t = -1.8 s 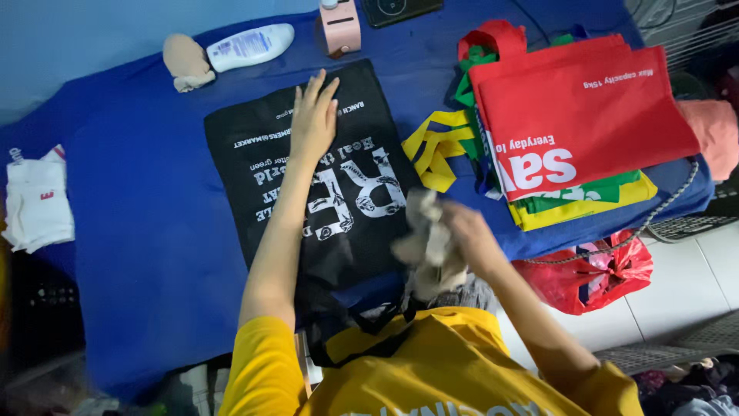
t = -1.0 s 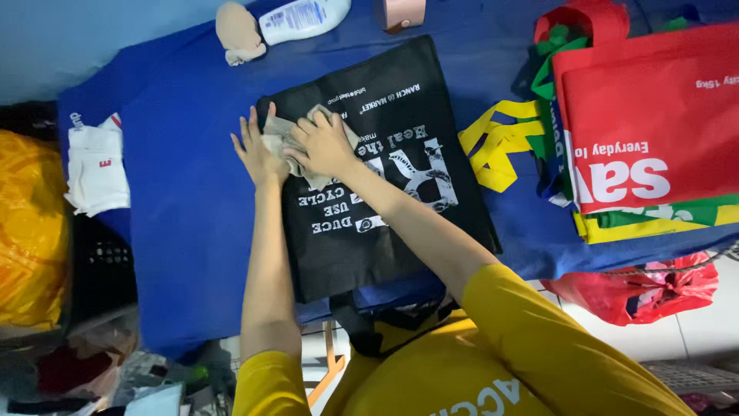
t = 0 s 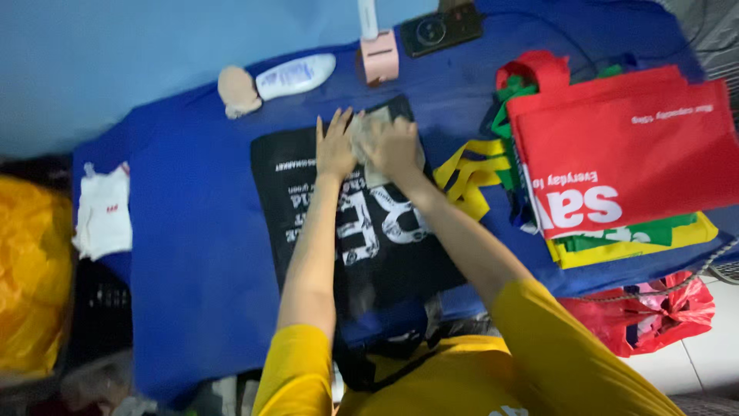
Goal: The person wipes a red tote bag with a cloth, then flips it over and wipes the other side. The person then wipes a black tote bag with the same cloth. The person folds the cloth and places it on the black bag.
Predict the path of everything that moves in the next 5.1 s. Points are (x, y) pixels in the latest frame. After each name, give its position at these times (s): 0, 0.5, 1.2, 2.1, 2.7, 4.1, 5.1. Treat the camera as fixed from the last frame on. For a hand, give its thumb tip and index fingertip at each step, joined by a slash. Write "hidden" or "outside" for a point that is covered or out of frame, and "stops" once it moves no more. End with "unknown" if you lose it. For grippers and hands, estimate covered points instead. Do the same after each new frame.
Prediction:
beige wiping cloth: (383, 146) (438, 302) (403, 239) (340, 174) (372, 231) (379, 167) (355, 230)
left hand: (368, 124)/(369, 92) (363, 134)/(365, 110) (363, 129)/(364, 106) (312, 143)/(327, 115) (314, 145)/(326, 118) (313, 143)/(326, 116) (345, 237)/(369, 221)
right hand: (347, 132)/(361, 107) (428, 296)/(431, 279) (396, 242)/(397, 223) (325, 183)/(327, 158) (379, 212)/(387, 210) (390, 183)/(368, 166) (373, 207)/(353, 199)

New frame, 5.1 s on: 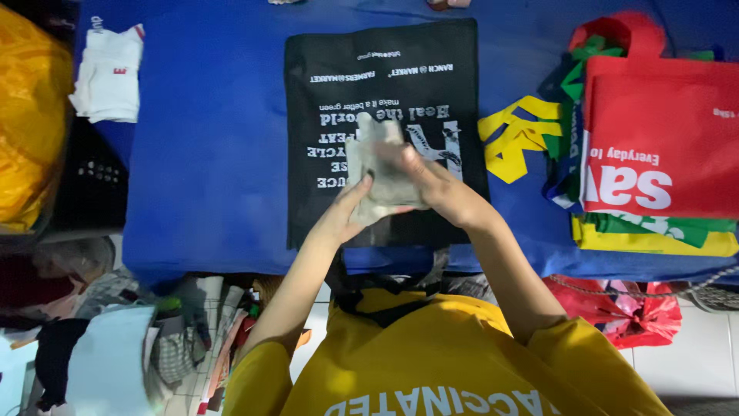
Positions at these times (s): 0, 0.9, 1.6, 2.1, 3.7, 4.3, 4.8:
beige wiping cloth: (381, 171) (317, 93) (287, 240) (395, 158) (379, 42) (389, 187) (387, 185)
left hand: (368, 176)/(394, 167) (314, 120)/(333, 96) (272, 267)/(275, 239) (367, 176)/(383, 142) (263, 61)/(264, 39) (292, 240)/(299, 221) (301, 146)/(292, 134)
right hand: (412, 149)/(387, 138) (348, 86)/(341, 37) (354, 123)/(348, 104) (395, 210)/(395, 119) (506, 61)/(505, 51) (482, 236)/(480, 228) (449, 126)/(453, 124)

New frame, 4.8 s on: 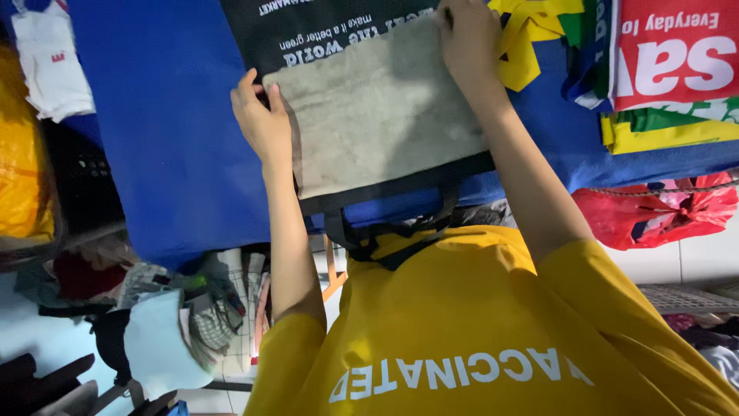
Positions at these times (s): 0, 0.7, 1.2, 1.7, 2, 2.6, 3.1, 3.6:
beige wiping cloth: (379, 110) (390, 156) (391, 115) (390, 108) (386, 108) (390, 103) (385, 102) (383, 104)
left hand: (274, 86)/(260, 74) (271, 222)/(272, 223) (288, 89)/(281, 91) (281, 76)/(277, 80) (283, 77)/(277, 78) (290, 116)/(271, 97) (300, 185)/(295, 165) (306, 186)/(298, 170)
right hand: (438, 17)/(442, 12) (547, 207)/(555, 178) (487, 39)/(495, 18) (472, 14)/(487, 8) (460, 15)/(476, 8) (465, 12)/(482, 4) (465, 30)/(480, 16) (464, 27)/(485, 2)

